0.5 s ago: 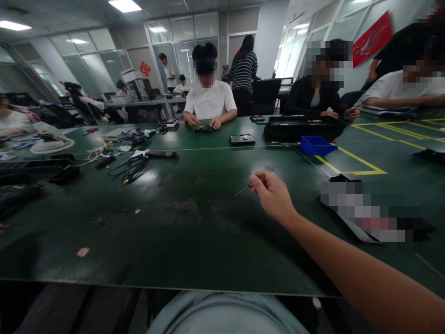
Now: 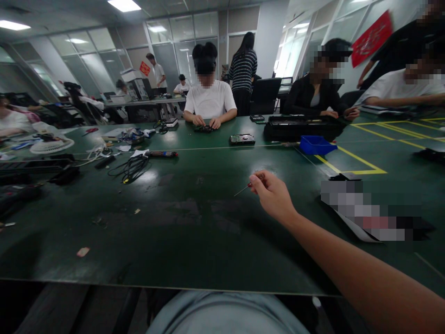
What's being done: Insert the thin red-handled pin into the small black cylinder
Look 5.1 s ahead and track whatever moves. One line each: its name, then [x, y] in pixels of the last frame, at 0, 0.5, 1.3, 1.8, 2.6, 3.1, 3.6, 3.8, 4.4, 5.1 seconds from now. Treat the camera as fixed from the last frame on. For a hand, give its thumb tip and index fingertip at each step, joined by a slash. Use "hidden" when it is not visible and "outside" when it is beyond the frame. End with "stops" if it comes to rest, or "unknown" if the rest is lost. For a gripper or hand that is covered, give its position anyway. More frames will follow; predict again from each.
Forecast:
thin red-handled pin: [249, 186] [249, 185] [256, 177] [252, 182] [248, 186] [249, 186] [247, 189] [248, 189] [252, 182] [251, 181]
right hand: [250, 176]/[249, 182] [251, 176]/[249, 181] [262, 170]/[258, 175] [256, 176]/[252, 178] [249, 185]/[247, 182] [254, 181]/[247, 179] [252, 183]/[246, 182] [253, 182]/[246, 183] [258, 170]/[255, 176] [257, 174]/[253, 177]

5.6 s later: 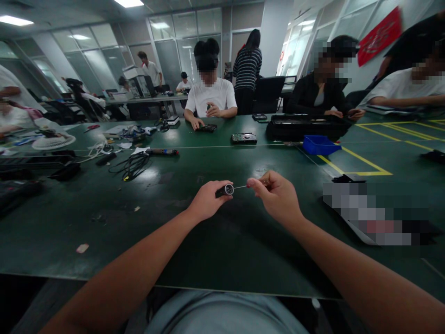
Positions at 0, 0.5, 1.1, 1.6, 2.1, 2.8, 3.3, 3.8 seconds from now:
right hand: [249, 179]/[257, 189] [246, 186]/[250, 188] [250, 180]/[246, 184] [253, 180]/[247, 179] [259, 170]/[254, 176] [257, 176]/[254, 177] [255, 181]/[252, 180] [255, 178]/[251, 181]

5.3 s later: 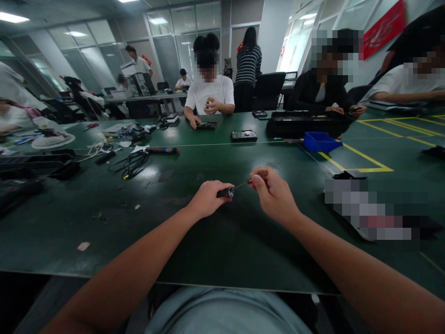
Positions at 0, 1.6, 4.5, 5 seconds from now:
thin red-handled pin: [250, 181] [263, 170] [256, 174] [256, 174]
small black cylinder: [226, 193] [247, 196] hidden hidden
left hand: [230, 200]/[235, 188] [252, 201]/[250, 196] unknown
right hand: [253, 176]/[249, 178] [271, 168]/[267, 165] [261, 170]/[257, 169] [261, 170]/[256, 170]

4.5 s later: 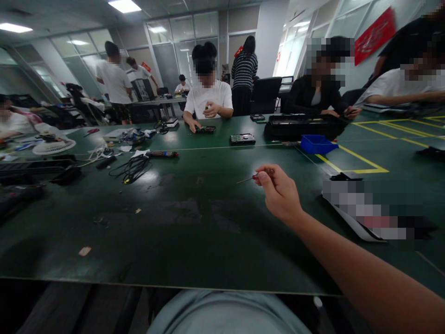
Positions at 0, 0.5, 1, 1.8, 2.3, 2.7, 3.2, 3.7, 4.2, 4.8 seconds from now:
thin red-handled pin: [254, 177] [254, 177] [252, 181] [253, 186] [250, 182] [249, 182] [248, 183] [247, 185] [247, 186] [249, 181]
small black cylinder: hidden hidden [48, 193] [227, 190] [227, 196] [224, 191] stops
right hand: [260, 173]/[255, 172] [259, 173]/[255, 173] [255, 176]/[251, 176] [254, 178]/[253, 182] [254, 177]/[251, 176] [254, 179]/[250, 177] [252, 179]/[249, 179] [251, 182]/[247, 182] [252, 180]/[245, 181] [259, 169]/[253, 177]

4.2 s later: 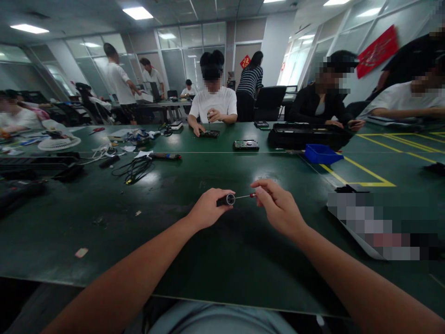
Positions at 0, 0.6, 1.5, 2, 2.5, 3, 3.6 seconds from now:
small metal insert: hidden hidden [232, 201] [232, 201] [233, 203] [237, 211] hidden
left hand: [231, 206]/[236, 194] [231, 205]/[236, 193] [232, 209]/[237, 195] [231, 208]/[236, 195] [230, 209]/[236, 197] [228, 202]/[231, 194] [237, 213]/[240, 208]
right hand: [258, 189]/[250, 189] [265, 178]/[259, 185] [257, 188]/[253, 191] [258, 188]/[254, 191] [253, 192]/[250, 194] [254, 190]/[252, 192] [256, 187]/[254, 190]

